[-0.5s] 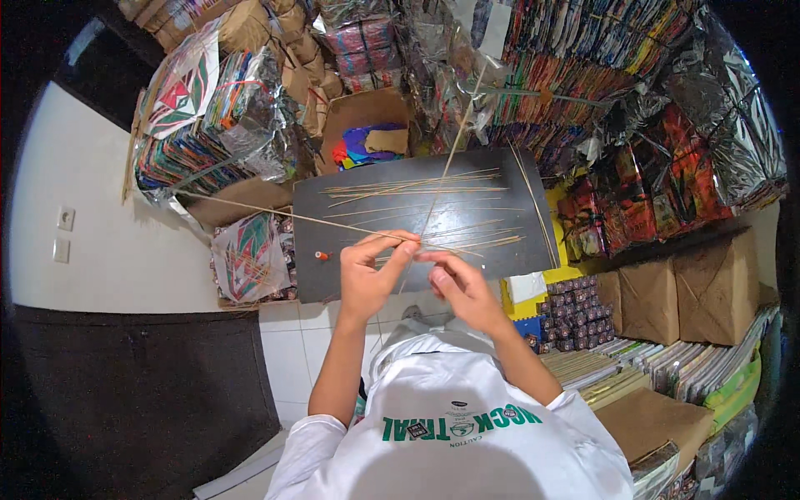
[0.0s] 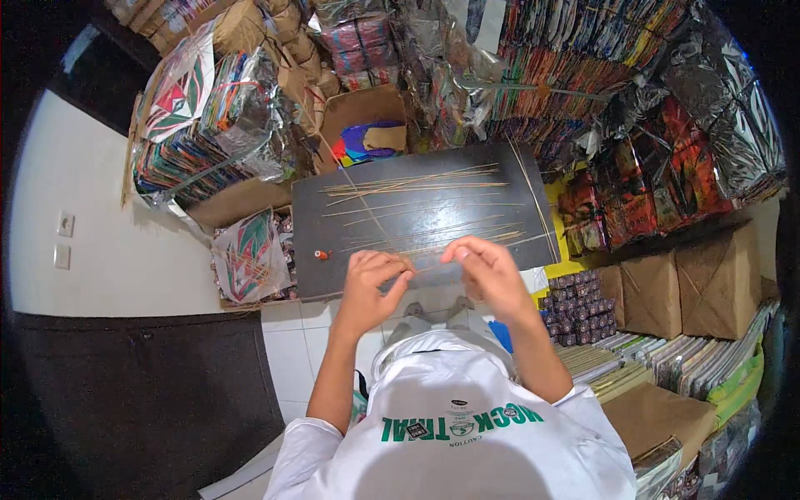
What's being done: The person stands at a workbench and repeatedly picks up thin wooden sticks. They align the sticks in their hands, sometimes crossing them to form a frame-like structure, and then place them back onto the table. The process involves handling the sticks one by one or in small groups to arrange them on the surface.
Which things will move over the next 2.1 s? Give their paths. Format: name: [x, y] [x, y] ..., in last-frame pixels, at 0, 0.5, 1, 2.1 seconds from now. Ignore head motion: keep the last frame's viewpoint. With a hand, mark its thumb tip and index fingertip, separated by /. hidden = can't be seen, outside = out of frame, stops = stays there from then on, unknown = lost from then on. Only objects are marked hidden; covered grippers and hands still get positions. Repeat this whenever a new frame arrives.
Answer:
crossed bamboo stick kite frame: [398, 257] [322, 268] [375, 241] [345, 283]
left hand: [406, 278]/[406, 272] [317, 271]/[320, 270] [365, 247]/[370, 243] [352, 294]/[350, 291]
right hand: [458, 252]/[446, 260] [557, 266]/[553, 274] [500, 274]/[498, 253] [544, 247]/[536, 251]

